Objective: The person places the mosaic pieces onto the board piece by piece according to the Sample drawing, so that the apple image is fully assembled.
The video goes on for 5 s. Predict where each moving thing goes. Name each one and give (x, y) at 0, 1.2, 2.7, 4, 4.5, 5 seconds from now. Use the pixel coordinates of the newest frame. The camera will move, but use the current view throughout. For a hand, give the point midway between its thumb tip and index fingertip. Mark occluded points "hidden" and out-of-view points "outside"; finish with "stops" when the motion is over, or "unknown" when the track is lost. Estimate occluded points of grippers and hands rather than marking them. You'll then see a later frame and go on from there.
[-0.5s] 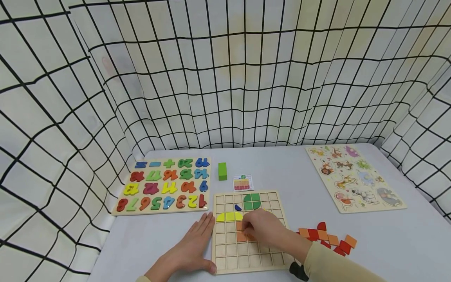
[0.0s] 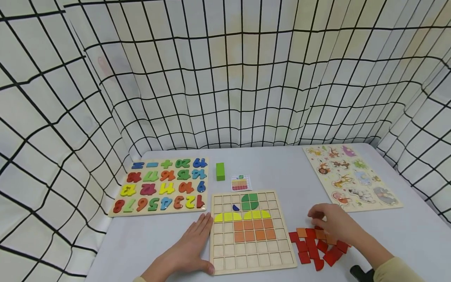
orange square tile: (302, 233) (273, 222) (228, 226) stops
orange square tile: (321, 234) (321, 234) (321, 234) (322, 233) (298, 222) (241, 229)
right hand: (297, 221) (264, 221) (227, 222) (311, 233) (289, 223) (233, 228)

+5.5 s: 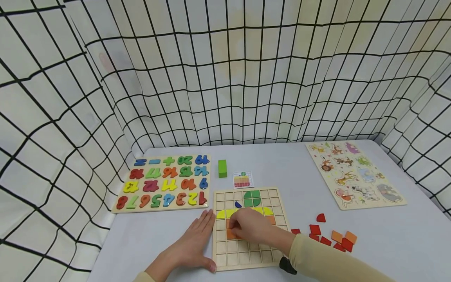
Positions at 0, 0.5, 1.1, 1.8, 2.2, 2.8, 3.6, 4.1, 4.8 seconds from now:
orange square tile: (337, 236) (337, 236) (337, 236) (336, 235) (336, 235) (271, 218) (220, 223) stops
right hand: (223, 231) (223, 232) (270, 217) (323, 233) (322, 233) (262, 216) (211, 221) (212, 222) (249, 211)

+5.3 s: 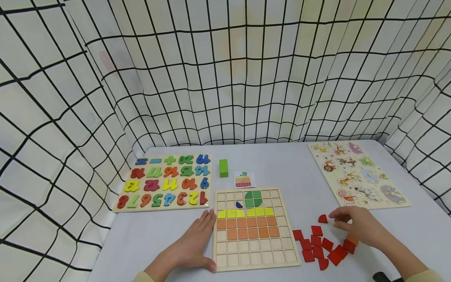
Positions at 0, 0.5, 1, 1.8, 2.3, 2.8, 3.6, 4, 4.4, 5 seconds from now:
orange square tile: (353, 239) (353, 239) (358, 232) (237, 231) (221, 235) stops
right hand: (319, 221) (340, 236) (344, 232) (230, 228) (214, 233) (215, 232) (265, 209) (309, 214) (309, 222) (305, 230)

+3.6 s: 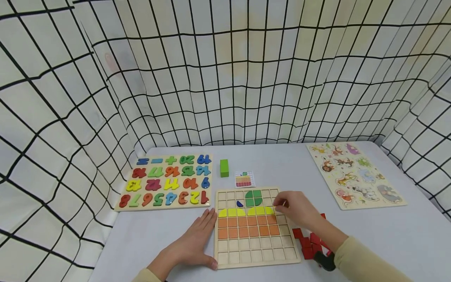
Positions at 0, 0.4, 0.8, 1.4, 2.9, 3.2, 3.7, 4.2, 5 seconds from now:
red square tile: (316, 229) (316, 229) (316, 229) (316, 228) (223, 243) stops
red square tile: (297, 233) (297, 233) (297, 233) (297, 233) (297, 233) (297, 233) (297, 233) (297, 233) (288, 221)
right hand: (265, 208) (308, 212) (308, 221) (304, 228) (214, 240) (214, 241) (219, 237) (286, 221) (278, 224)

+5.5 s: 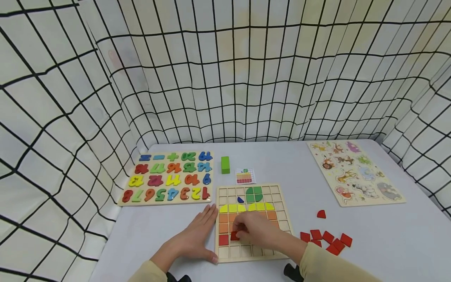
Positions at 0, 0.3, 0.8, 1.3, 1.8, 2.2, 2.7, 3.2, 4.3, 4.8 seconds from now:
red square tile: (305, 237) (305, 237) (305, 237) (305, 237) (304, 237) (303, 235) (256, 232) (245, 239) stops
right hand: (228, 234) (225, 236) (225, 236) (253, 222) (293, 237) (292, 235) (248, 231) (236, 235) (285, 225) (304, 233)

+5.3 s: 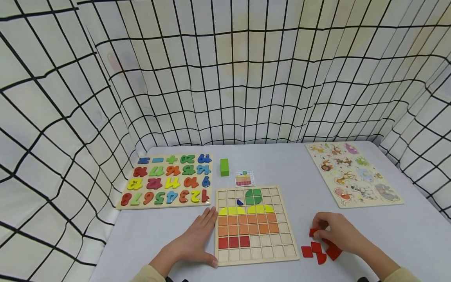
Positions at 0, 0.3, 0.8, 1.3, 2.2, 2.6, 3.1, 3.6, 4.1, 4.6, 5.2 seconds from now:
red square tile: (314, 233) (293, 228) (258, 239) stops
red square tile: (307, 251) (307, 251) hidden hidden (307, 251) (307, 250) (281, 234) (266, 240) stops
red square tile: (316, 247) (316, 247) (316, 247) (316, 247) (316, 247) (316, 247) hidden hidden hidden (316, 248) (309, 241)
right hand: (303, 232) (283, 227) (249, 235) (245, 237) (293, 248) (296, 251) (272, 233) (256, 237) (266, 232) (305, 248) (297, 243)

